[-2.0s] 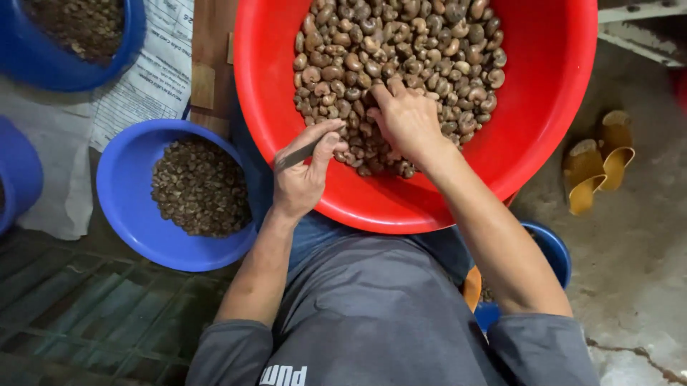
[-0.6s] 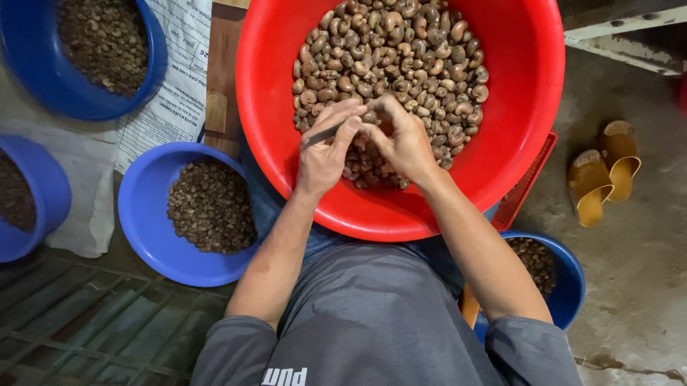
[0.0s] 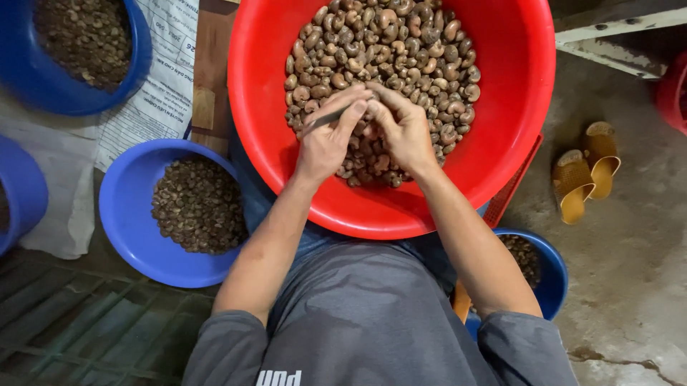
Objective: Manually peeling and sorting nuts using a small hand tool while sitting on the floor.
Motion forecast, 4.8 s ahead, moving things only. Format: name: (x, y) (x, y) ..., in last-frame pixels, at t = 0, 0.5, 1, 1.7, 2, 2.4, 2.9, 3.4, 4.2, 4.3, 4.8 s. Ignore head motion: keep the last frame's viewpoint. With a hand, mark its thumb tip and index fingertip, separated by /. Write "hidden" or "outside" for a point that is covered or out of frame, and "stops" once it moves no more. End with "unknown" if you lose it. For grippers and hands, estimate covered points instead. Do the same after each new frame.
small dark metal peeling knife: (330, 117) (349, 96) (341, 93) (343, 94) (349, 95) (350, 100) (355, 98) (352, 96) (338, 95) (334, 92) (334, 97)
brown cashew nut: (368, 101) (389, 79) (385, 85) hidden hidden hidden hidden hidden hidden hidden hidden
left hand: (364, 102)/(370, 94) (383, 87)/(388, 71) (375, 85)/(382, 69) (375, 87)/(380, 75) (375, 91)/(378, 78) (375, 96)/(379, 86) (376, 95)/(378, 84) (373, 92)/(378, 81) (372, 90)/(379, 76) (367, 85)/(378, 71) (370, 92)/(380, 76)
right hand: (372, 103)/(368, 83) (397, 83)/(395, 78) (388, 96)/(391, 77) (451, 96)/(446, 84) (552, 207)/(556, 200) (490, 239)/(491, 238) (524, 160)/(524, 144) (414, 148)/(419, 140) (385, 99)/(388, 78) (387, 95)/(388, 76) (404, 85)/(392, 80)

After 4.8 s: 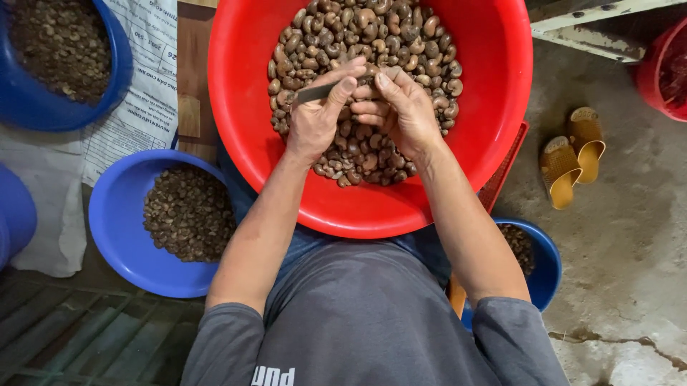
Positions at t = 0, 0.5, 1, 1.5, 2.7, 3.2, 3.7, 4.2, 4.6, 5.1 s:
small dark metal peeling knife: (317, 93) (320, 96) (317, 95) (315, 90) (325, 88) (325, 94) (322, 94) (327, 100) stops
left hand: (352, 85)/(361, 70) (354, 89)/(366, 83) (348, 87)/(361, 78) (344, 82)/(349, 70) (351, 84)/(351, 72) (359, 90)/(372, 80) (357, 86)/(366, 72) (366, 96)/(376, 82) (368, 97)/(380, 83) (368, 98)/(381, 91)
right hand: (385, 78)/(374, 74) (360, 97)/(376, 81) (362, 100)/(375, 67) (468, 113)/(490, 92) (396, 118)/(388, 104) (376, 93)/(375, 67) (378, 97)/(377, 72) (379, 96)/(379, 71) (380, 98)/(383, 74) (372, 103)/(389, 82)

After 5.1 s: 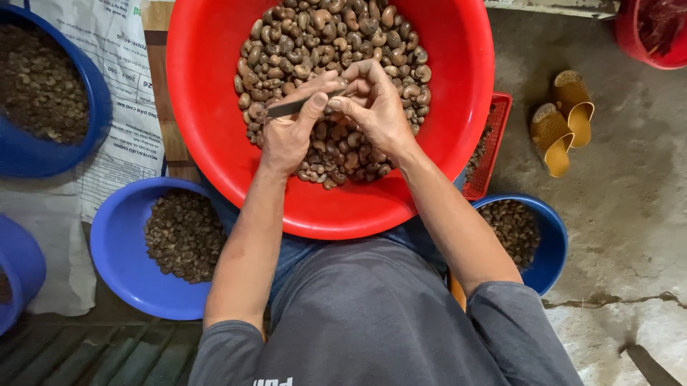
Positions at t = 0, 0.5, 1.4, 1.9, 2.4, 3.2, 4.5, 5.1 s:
small dark metal peeling knife: (289, 108) (283, 103) (288, 106) (279, 99) (287, 101) (262, 90) (265, 92) (258, 96)
left hand: (324, 97)/(338, 88) (315, 91)/(325, 80) (320, 98)/(330, 85) (309, 86)/(313, 75) (316, 93)/(320, 84) (284, 76)/(281, 56) (297, 76)/(306, 62) (292, 77)/(303, 59)
right hand: (334, 101)/(346, 77) (330, 107)/(339, 82) (330, 107)/(339, 87) (524, 142)/(528, 140) (504, 221)/(509, 225) (322, 46)/(308, 14) (320, 77)/(319, 60) (318, 77)/(328, 60)

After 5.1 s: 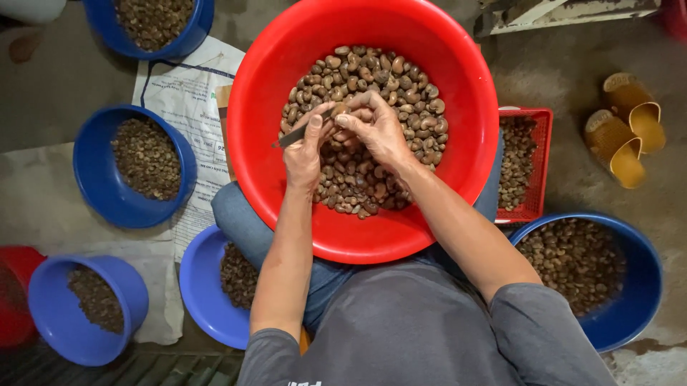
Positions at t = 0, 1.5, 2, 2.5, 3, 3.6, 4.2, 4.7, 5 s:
small dark metal peeling knife: (294, 136) (299, 135) (317, 145) (326, 149) (297, 149) (303, 133) (310, 127) (297, 133) (302, 134)
brown cashew nut: (339, 112) (349, 117) (353, 121) (353, 117) hidden hidden hidden hidden hidden
left hand: (318, 118)/(327, 104) (319, 120)/(325, 112) (336, 132)/(338, 116) (342, 135)/(353, 123) (320, 134)/(323, 123) (319, 124)/(325, 114) (317, 120)/(320, 112) (318, 118)/(329, 109) (326, 122)/(334, 114)
right hand: (342, 116)/(351, 103) (341, 129)/(351, 112) (352, 130)/(353, 128) (360, 115)/(351, 124) (476, 117)/(489, 106) (563, 227)/(583, 227) (355, 145)/(347, 139) (345, 117)/(343, 104) (345, 126)/(340, 101)

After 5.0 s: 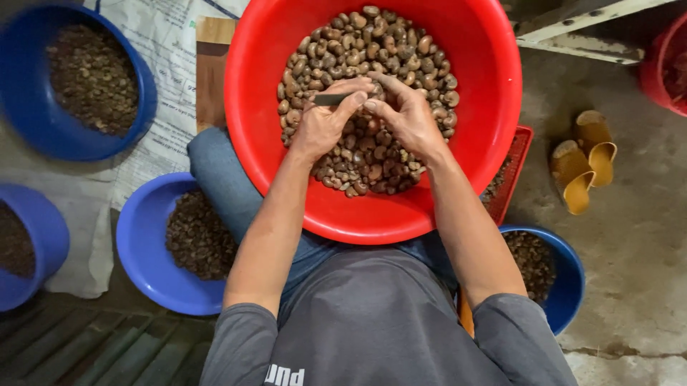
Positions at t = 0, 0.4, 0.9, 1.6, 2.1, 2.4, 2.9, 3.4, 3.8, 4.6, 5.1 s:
left hand: (361, 94)/(371, 87) (354, 96)/(364, 87) (354, 93)/(363, 84) (357, 95)/(365, 87) (360, 94)/(366, 85) (357, 92)/(369, 84) (357, 88)/(367, 80) (352, 96)/(355, 84) (356, 100)/(358, 90) (363, 102)/(368, 90) (368, 108)/(376, 96)
right hand: (371, 103)/(372, 73) (366, 109)/(367, 81) (370, 105)/(368, 78) (371, 106)/(369, 81) (374, 99)/(367, 84) (381, 99)/(375, 84) (387, 95)/(378, 80) (544, 193)/(548, 194) (550, 197)/(564, 184) (379, 122)/(377, 116) (377, 109)/(378, 90)

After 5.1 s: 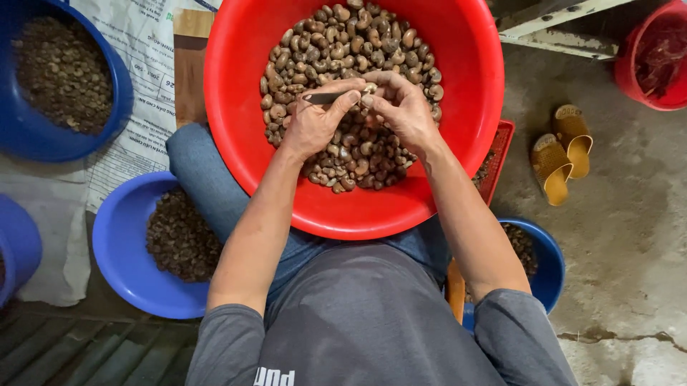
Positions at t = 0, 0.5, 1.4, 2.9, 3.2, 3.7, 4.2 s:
left hand: (355, 97)/(363, 86) (354, 94)/(362, 84) (357, 93)/(363, 85) (349, 91)/(358, 87) (353, 96)/(362, 90) (358, 98)/(364, 93) (341, 83)/(348, 71)
right hand: (364, 99)/(365, 79) (362, 102)/(371, 89) (364, 98)/(370, 89) (369, 100)/(376, 101) (370, 101)/(379, 97) (371, 103)/(376, 92) (459, 94)/(461, 90)

